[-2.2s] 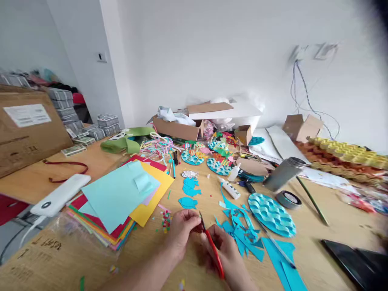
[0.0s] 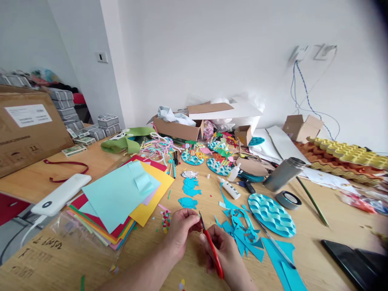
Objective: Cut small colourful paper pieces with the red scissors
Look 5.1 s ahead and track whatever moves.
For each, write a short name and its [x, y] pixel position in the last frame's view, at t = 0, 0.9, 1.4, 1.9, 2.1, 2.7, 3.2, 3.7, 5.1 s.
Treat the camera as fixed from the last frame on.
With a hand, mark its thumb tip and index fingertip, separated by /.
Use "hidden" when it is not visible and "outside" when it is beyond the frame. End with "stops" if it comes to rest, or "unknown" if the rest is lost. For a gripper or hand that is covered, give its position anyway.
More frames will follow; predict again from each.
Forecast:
red scissors: [211, 244] [212, 245] [212, 245] [212, 244] [211, 244] [211, 244] [211, 244] [211, 244] [220, 233]
small green paper piece: [199, 217] [200, 217] [200, 217] [200, 217] [200, 217] [200, 217] [200, 218] [200, 218] [208, 228]
left hand: [200, 217]/[199, 220] [201, 218]/[200, 219] [201, 218]/[200, 220] [201, 219]/[200, 220] [200, 218]/[199, 220] [201, 219]/[200, 220] [201, 218]/[199, 219] [201, 218]/[199, 220] [209, 229]/[210, 234]
right hand: [198, 234]/[209, 245] [201, 233]/[207, 245] [201, 231]/[208, 244] [200, 233]/[208, 245] [199, 233]/[208, 245] [199, 234]/[208, 245] [198, 235]/[207, 245] [199, 234]/[208, 246] [209, 227]/[218, 230]

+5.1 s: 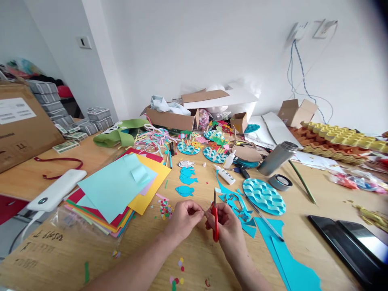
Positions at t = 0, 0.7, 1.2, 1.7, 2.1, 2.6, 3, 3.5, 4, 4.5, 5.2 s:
red scissors: [215, 216] [218, 214] [217, 214] [216, 215] [214, 216] [218, 214] [218, 214] [213, 218] [210, 222] [206, 226] [207, 226]
small green paper piece: [204, 213] [191, 241] [180, 266] stops
small pink paper piece: hidden hidden hidden hidden [175, 213] [203, 205] [206, 209] [203, 213] [197, 202] stops
left hand: [205, 213]/[206, 218] [176, 267]/[177, 272] [167, 218]/[174, 219] unknown
right hand: [205, 211]/[214, 213] [208, 208]/[215, 211] [207, 208]/[214, 211] [207, 209]/[214, 213] [203, 213]/[211, 215] [211, 207]/[215, 213] [210, 206]/[216, 212] [201, 213]/[211, 215] [199, 215]/[206, 220] [194, 220]/[204, 224] [194, 219]/[203, 225]

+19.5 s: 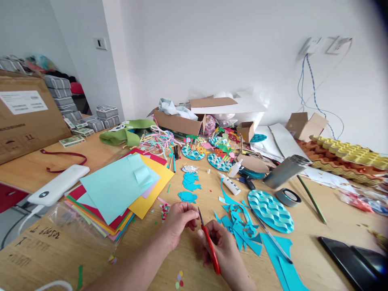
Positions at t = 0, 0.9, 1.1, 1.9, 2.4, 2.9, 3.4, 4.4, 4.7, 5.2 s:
red scissors: [209, 239] [208, 239] [209, 239] [209, 238] [215, 232] stops
small pink paper piece: [199, 213] [199, 213] [198, 214] [198, 213] [202, 227] [183, 287] [185, 290] stops
left hand: [199, 214]/[198, 216] [199, 214]/[198, 215] [200, 214]/[198, 217] [199, 214]/[197, 216] [203, 229]/[201, 228] [183, 282]/outside [173, 207]/[175, 206] [172, 214]/[171, 212] [176, 211]/[173, 208] [174, 208]/[175, 207]
right hand: [195, 231]/[207, 239] [194, 231]/[206, 240] [195, 232]/[206, 240] [195, 232]/[206, 240] [203, 223]/[211, 232] [205, 221]/[213, 231] [204, 221]/[211, 231] [204, 222]/[211, 232] stops

